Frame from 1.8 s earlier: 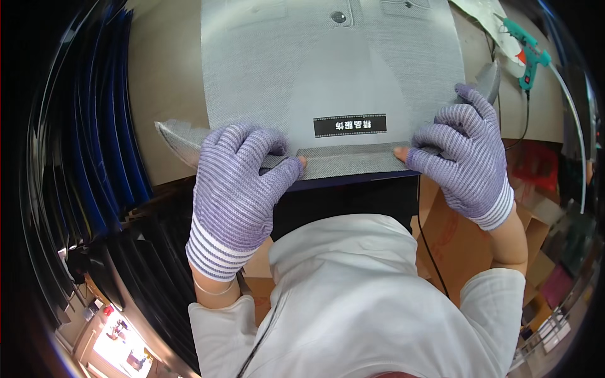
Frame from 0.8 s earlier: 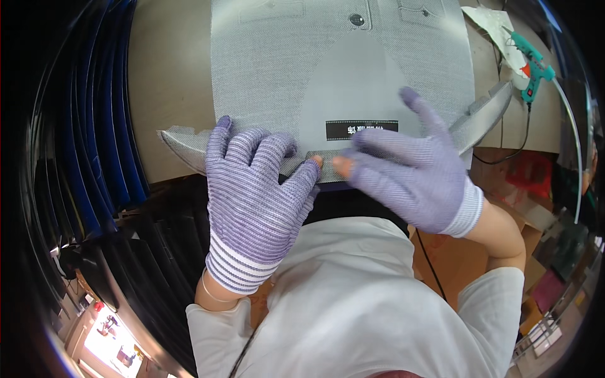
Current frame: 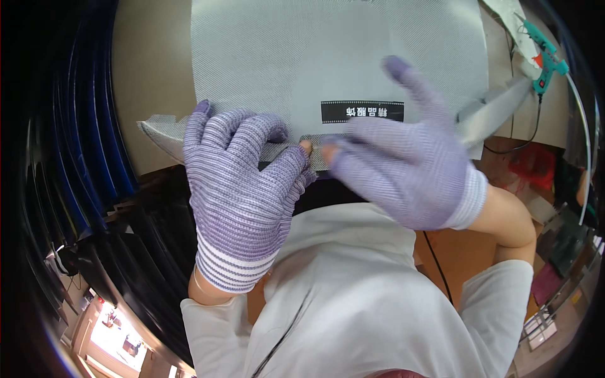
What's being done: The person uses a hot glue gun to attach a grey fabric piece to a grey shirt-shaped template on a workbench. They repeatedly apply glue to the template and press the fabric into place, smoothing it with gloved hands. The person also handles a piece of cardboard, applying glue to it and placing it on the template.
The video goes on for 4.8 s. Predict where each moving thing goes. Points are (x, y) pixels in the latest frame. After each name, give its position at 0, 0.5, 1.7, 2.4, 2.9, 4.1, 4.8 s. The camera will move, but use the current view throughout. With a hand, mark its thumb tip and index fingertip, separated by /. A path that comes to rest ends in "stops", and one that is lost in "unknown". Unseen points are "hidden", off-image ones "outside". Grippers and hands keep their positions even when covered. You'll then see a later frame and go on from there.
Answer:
teal hot glue gun: (547, 57) (547, 57) (547, 57) (547, 57) (547, 57) (532, 47) (386, 128)
grey collar strip: (320, 155) (362, 157) (375, 149) (371, 149) (364, 131) (367, 146) (339, 175)
left hand: (298, 177)/(299, 154) (292, 179)/(298, 155) (309, 130)/(283, 53) (294, 75)/(278, 23) (327, 14)/(309, 4) (314, 55)/(369, 13) (234, 88)/(205, 46)
right hand: (358, 166)/(329, 154) (438, 167)/(422, 149) (440, 128)/(440, 70) (432, 89)/(445, 36) (372, 19)/(389, 17) (531, 54)/(527, 55) (368, 171)/(380, 127)

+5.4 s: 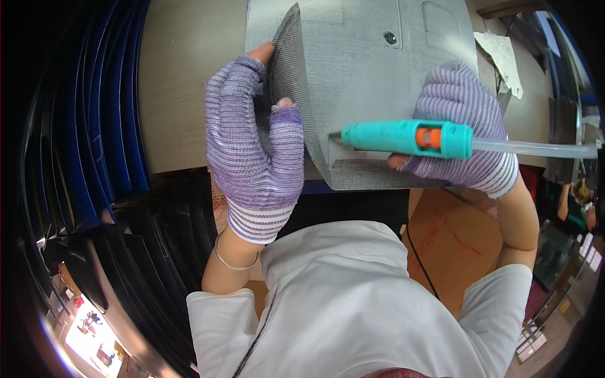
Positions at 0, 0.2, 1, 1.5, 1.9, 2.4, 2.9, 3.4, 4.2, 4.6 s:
teal hot glue gun: (406, 138) (420, 117) (434, 96) (444, 81) (442, 82) (441, 86) (467, 73) (463, 66) (459, 63) (465, 68)
grey collar strip: (371, 178) (377, 178) (383, 178) (385, 176) (388, 176) (389, 176) (389, 176) (387, 174) stops
left hand: (284, 102)/(266, 54) (284, 100)/(268, 55) (288, 101)/(276, 53) (291, 102)/(283, 52) (291, 100)/(283, 51) (294, 101)/(286, 52) (318, 106)/(307, 50) (336, 105)/(345, 56) (347, 105)/(357, 69) (347, 103)/(356, 69)
right hand: (393, 165)/(419, 128) (399, 154)/(414, 115) (410, 129)/(427, 106) (418, 104)/(439, 93) (415, 112)/(438, 96) (415, 111)/(440, 93) (439, 89)/(456, 78) (439, 86)/(461, 75) (437, 80)/(461, 72) (444, 85)/(463, 70)

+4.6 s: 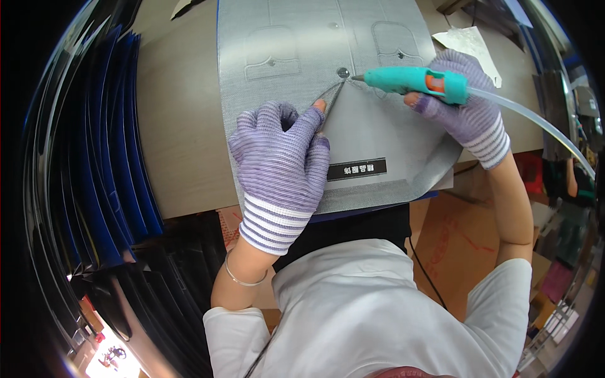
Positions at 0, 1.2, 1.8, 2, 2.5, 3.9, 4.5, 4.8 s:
teal hot glue gun: (416, 81) (456, 125) (452, 143) (457, 142) (497, 75) (503, 72) stops
left hand: (316, 141)/(318, 109) (312, 134)/(313, 105) (312, 134)/(313, 108) (314, 134)/(316, 108) (316, 131)/(322, 101) (306, 134)/(311, 103) (310, 136)/(317, 104) (310, 137)/(320, 104)
right hand: (403, 103)/(422, 81) (448, 152)/(467, 121) (450, 172)/(461, 132) (456, 175)/(462, 127) (517, 70)/(474, 73) (502, 100)/(512, 94) (430, 163)/(427, 137) (413, 144)/(403, 110)

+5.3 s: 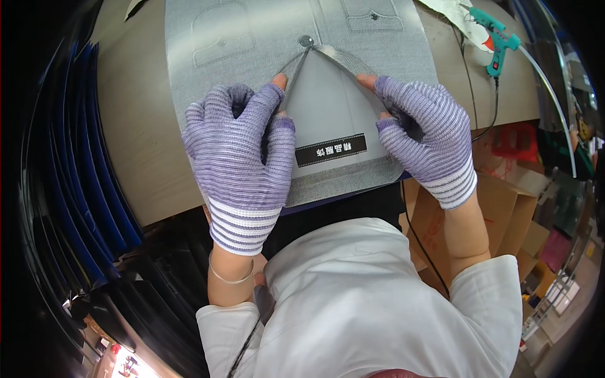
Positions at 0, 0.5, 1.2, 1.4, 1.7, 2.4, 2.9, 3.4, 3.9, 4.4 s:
grey collar strip: (340, 181) (346, 180) (350, 175) (346, 173) (363, 156) (337, 172) (328, 170) stops
left hand: (274, 121)/(278, 82) (286, 104)/(290, 73) (292, 95)/(297, 66) (288, 96)/(292, 67) (304, 87)/(303, 68) (279, 103)/(289, 67) (275, 104)/(285, 66) (275, 107)/(287, 66) (279, 108)/(288, 68) (274, 105)/(285, 67)
right hand: (384, 116)/(368, 80) (350, 70)/(338, 52) (362, 75)/(350, 53) (356, 72)/(351, 55) (378, 69)/(366, 50) (330, 72)/(320, 59) (316, 71)/(315, 56) (317, 76)/(312, 62) (329, 70)/(320, 54) (315, 70)/(310, 57)

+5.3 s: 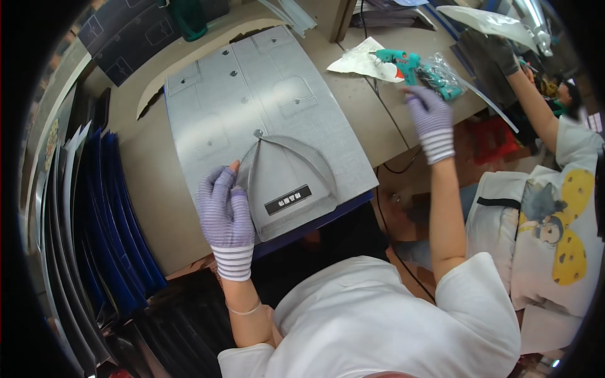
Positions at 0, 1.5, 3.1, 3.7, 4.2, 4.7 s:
teal hot glue gun: (402, 61) (402, 61) hidden (409, 66) (415, 75) (453, 121)
grey collar strip: (298, 218) (303, 214) hidden (44, 182) hidden hidden
grey shirt-shaped template: (258, 128) (258, 128) (45, 257) (50, 247) stops
grey collar strip with cardboard-brown backing: hidden hidden hidden hidden (216, 34) (293, 147)
left hand: (234, 191)/(234, 165) (255, 169)/(251, 154) (40, 209)/(49, 201) (181, 68)/(185, 62) (201, 40)/(200, 39) (307, 141)/(299, 132)
right hand: (410, 94)/(405, 89) (326, 136)/(317, 118) (352, 50)/(339, 39) (403, 72)/(410, 81) (416, 85)/(410, 78) (437, 133)/(435, 121)

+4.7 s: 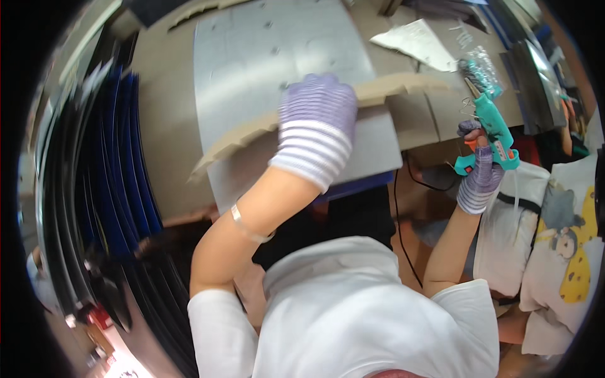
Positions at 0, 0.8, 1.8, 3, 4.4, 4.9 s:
teal hot glue gun: (492, 128) (353, 178) (396, 167) (386, 170) (451, 53) (451, 53)
grey collar strip with cardboard-brown backing: (317, 106) (295, 128) (297, 126) (302, 126) (325, 136) (304, 165)
left hand: (332, 103)/(326, 92) (237, 158)/(242, 143) (237, 160)/(244, 144) (236, 163)/(245, 146) (234, 187)/(239, 173) (233, 183)/(227, 146)
right hand: (472, 134)/(473, 121) (330, 190)/(356, 183) (370, 177)/(398, 173) (360, 180)/(392, 179) (452, 100)/(464, 91) (373, 159)/(377, 130)

